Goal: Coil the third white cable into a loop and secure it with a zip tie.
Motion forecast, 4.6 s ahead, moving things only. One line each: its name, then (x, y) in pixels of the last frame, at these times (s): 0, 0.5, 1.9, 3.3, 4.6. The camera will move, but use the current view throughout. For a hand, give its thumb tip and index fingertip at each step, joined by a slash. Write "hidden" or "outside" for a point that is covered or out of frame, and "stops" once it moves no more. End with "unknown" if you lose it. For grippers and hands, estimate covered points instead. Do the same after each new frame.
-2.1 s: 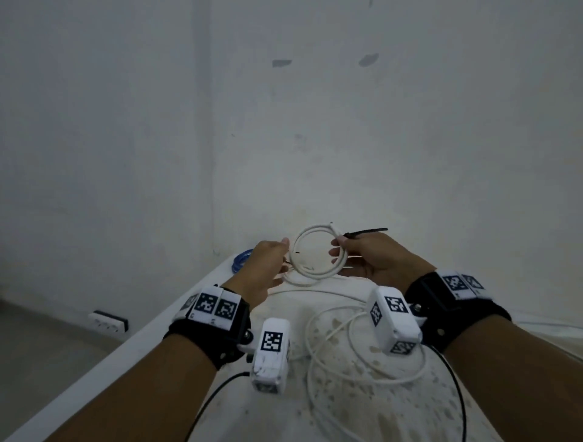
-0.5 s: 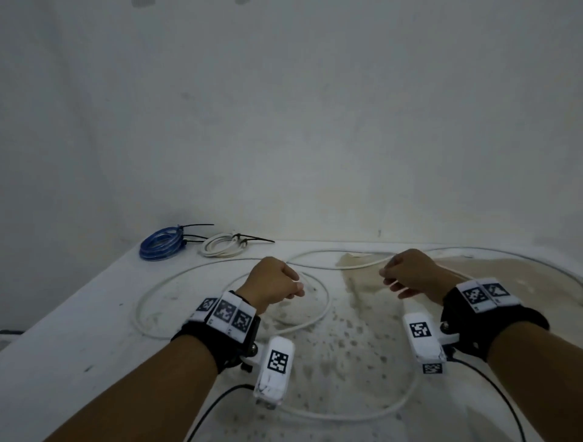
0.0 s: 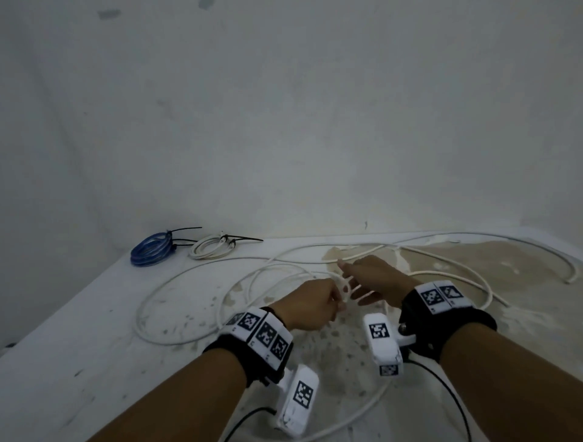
long white cable: (344, 296) (282, 342) (296, 282) (234, 245) (251, 265)
left hand: (341, 302)/(335, 308) (256, 308)/(249, 293) (198, 259)/(176, 270) (161, 163)/(157, 147) (144, 74)/(163, 57)
right hand: (338, 264)/(345, 284) (347, 278)/(350, 283) (409, 236)/(401, 263) (431, 238)/(433, 245) (389, 269)/(385, 284)

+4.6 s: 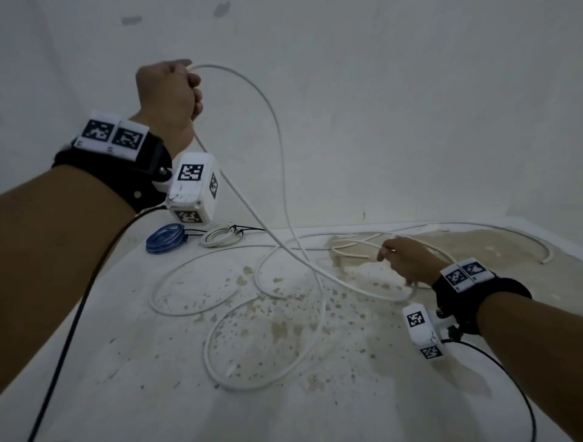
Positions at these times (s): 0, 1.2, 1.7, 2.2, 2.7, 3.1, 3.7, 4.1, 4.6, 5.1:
short white cable: (337, 233) (337, 233) (337, 233) (361, 233) (390, 190) (397, 205) (392, 249) (341, 222) (333, 287) (334, 200)
long white cable: (273, 235) (298, 358) (328, 374) (339, 375) stops
left hand: (179, 78)/(195, 63) (224, 186)/(229, 186) (233, 262)/(226, 268) (244, 270)/(241, 276) (269, 243)/(257, 239) (374, 214)/(391, 223) (293, 192)/(299, 194) (231, 151)/(239, 150) (301, 175)/(295, 171) (309, 210)/(315, 210)
right hand: (385, 250)/(381, 263) (344, 282)/(374, 291) (416, 272)/(421, 272) (425, 275)/(431, 275) (382, 180)/(384, 192) (381, 96)/(371, 113) (489, 239)/(492, 245) (480, 237)/(480, 244) (403, 154)/(392, 168) (398, 124)/(380, 131)

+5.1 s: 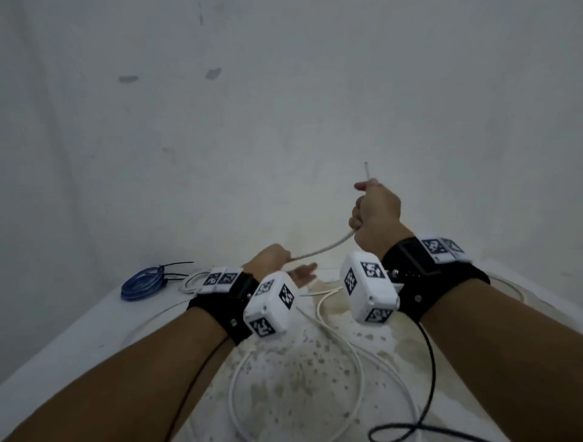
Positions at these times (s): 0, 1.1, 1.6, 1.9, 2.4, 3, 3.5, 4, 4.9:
short white cable: (314, 252) (247, 321) (266, 259) (277, 283) (266, 291) (267, 292) (269, 298) stops
left hand: (291, 260)/(296, 259) (254, 248)/(258, 253) (273, 179)/(275, 183) (259, 220)/(264, 226) (263, 213)/(266, 224) (264, 230)/(266, 243) (261, 236)/(266, 249) (267, 238)/(272, 251) (267, 236)/(270, 246)
right hand: (372, 182)/(356, 189) (257, 242)/(255, 246) (290, 182)/(283, 200) (302, 216)/(299, 226) (271, 219)/(273, 231) (273, 228)/(276, 240) (277, 241)/(272, 258) (269, 247)/(275, 262) (270, 244)/(269, 260)

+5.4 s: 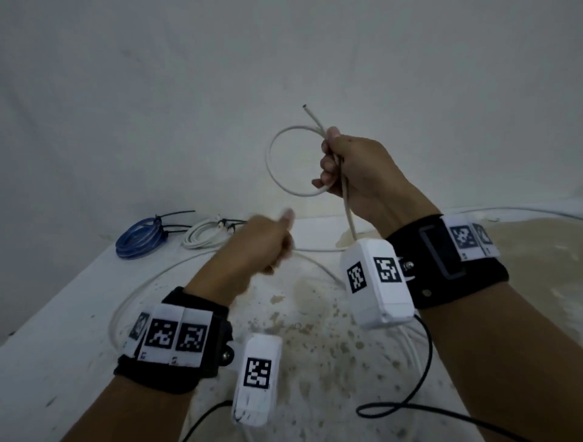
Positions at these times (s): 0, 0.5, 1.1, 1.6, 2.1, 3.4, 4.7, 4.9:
short white cable: (305, 191) (386, 165) (332, 197) (265, 211) (271, 218) (260, 190) (277, 195) (270, 201)
left hand: (287, 204)/(291, 246) (343, 174)/(350, 152) (278, 128)/(298, 133) (223, 131)/(249, 132) (251, 140)/(272, 148) (231, 99)/(249, 130) (222, 149)/(248, 147) (235, 132)/(262, 140)
right hand: (328, 128)/(322, 148) (460, 51)/(439, 97) (377, 118)/(363, 156) (288, 145)/(294, 176) (292, 152)/(288, 177) (293, 154)/(260, 159) (325, 158)/(310, 192) (313, 158)/(301, 193)

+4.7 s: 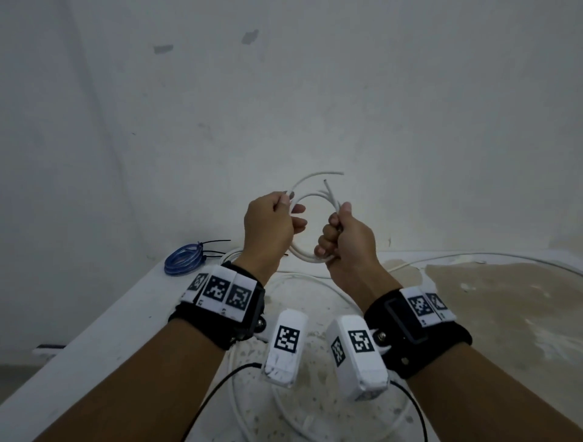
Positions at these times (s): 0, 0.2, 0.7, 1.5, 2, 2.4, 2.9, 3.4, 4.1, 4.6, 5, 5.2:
short white cable: (312, 226) (308, 229) (301, 231) (300, 242) (303, 248) (319, 262) (347, 272) (391, 286) (473, 326) (457, 323) (445, 320) (443, 319)
left hand: (280, 195)/(295, 195) (292, 186)/(306, 192) (276, 186)/(291, 198) (296, 187)/(305, 209) (299, 195)/(298, 220) (319, 217)/(318, 231) (348, 223)/(343, 237) (393, 233)/(392, 249) (479, 266)/(475, 285) (460, 264)/(456, 283) (445, 263)/(444, 282) (443, 262)/(442, 281)
right hand: (345, 204)/(335, 225) (337, 204)/(329, 225) (319, 199)/(316, 223) (311, 205)/(315, 232) (317, 209)/(306, 228) (330, 222)/(326, 239) (359, 226)/(363, 242) (404, 236)/(401, 253) outside outside outside outside

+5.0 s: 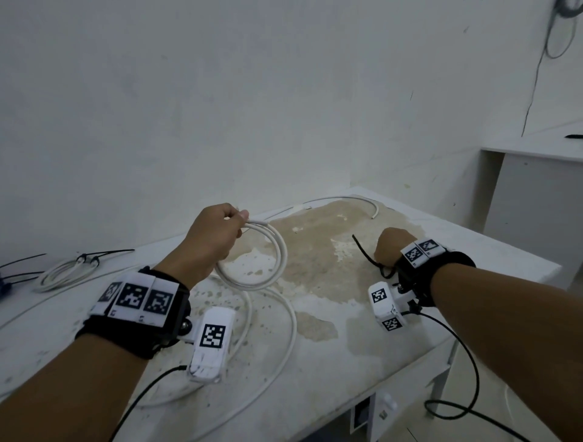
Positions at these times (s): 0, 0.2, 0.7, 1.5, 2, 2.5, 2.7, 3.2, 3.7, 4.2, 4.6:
short white cable: (251, 255) (250, 255) (230, 252) (129, 274) (147, 253) (149, 248) (153, 247) (152, 250) stops
black zip tie: (368, 257) (360, 234) (279, 237) (94, 239) (129, 225) (114, 220) (128, 212) (126, 223) (124, 225) (126, 226) (132, 225)
left hand: (243, 209)/(244, 225) (242, 209)/(243, 225) (220, 206)/(220, 222) (114, 228)/(123, 245) (136, 214)/(139, 228) (127, 212)/(135, 223) (133, 209)/(141, 219) (131, 213)/(140, 220) (131, 213)/(141, 219) (136, 210)/(143, 219) (146, 210)/(150, 218)
right hand: (384, 254)/(387, 261) (379, 235)/(383, 241) (295, 217)/(288, 219) (119, 233)/(119, 228) (138, 215)/(139, 212) (131, 230)/(129, 224) (144, 197)/(144, 204) (136, 203)/(129, 200) (140, 204)/(132, 202) (141, 206)/(138, 205) (148, 205)/(149, 203)

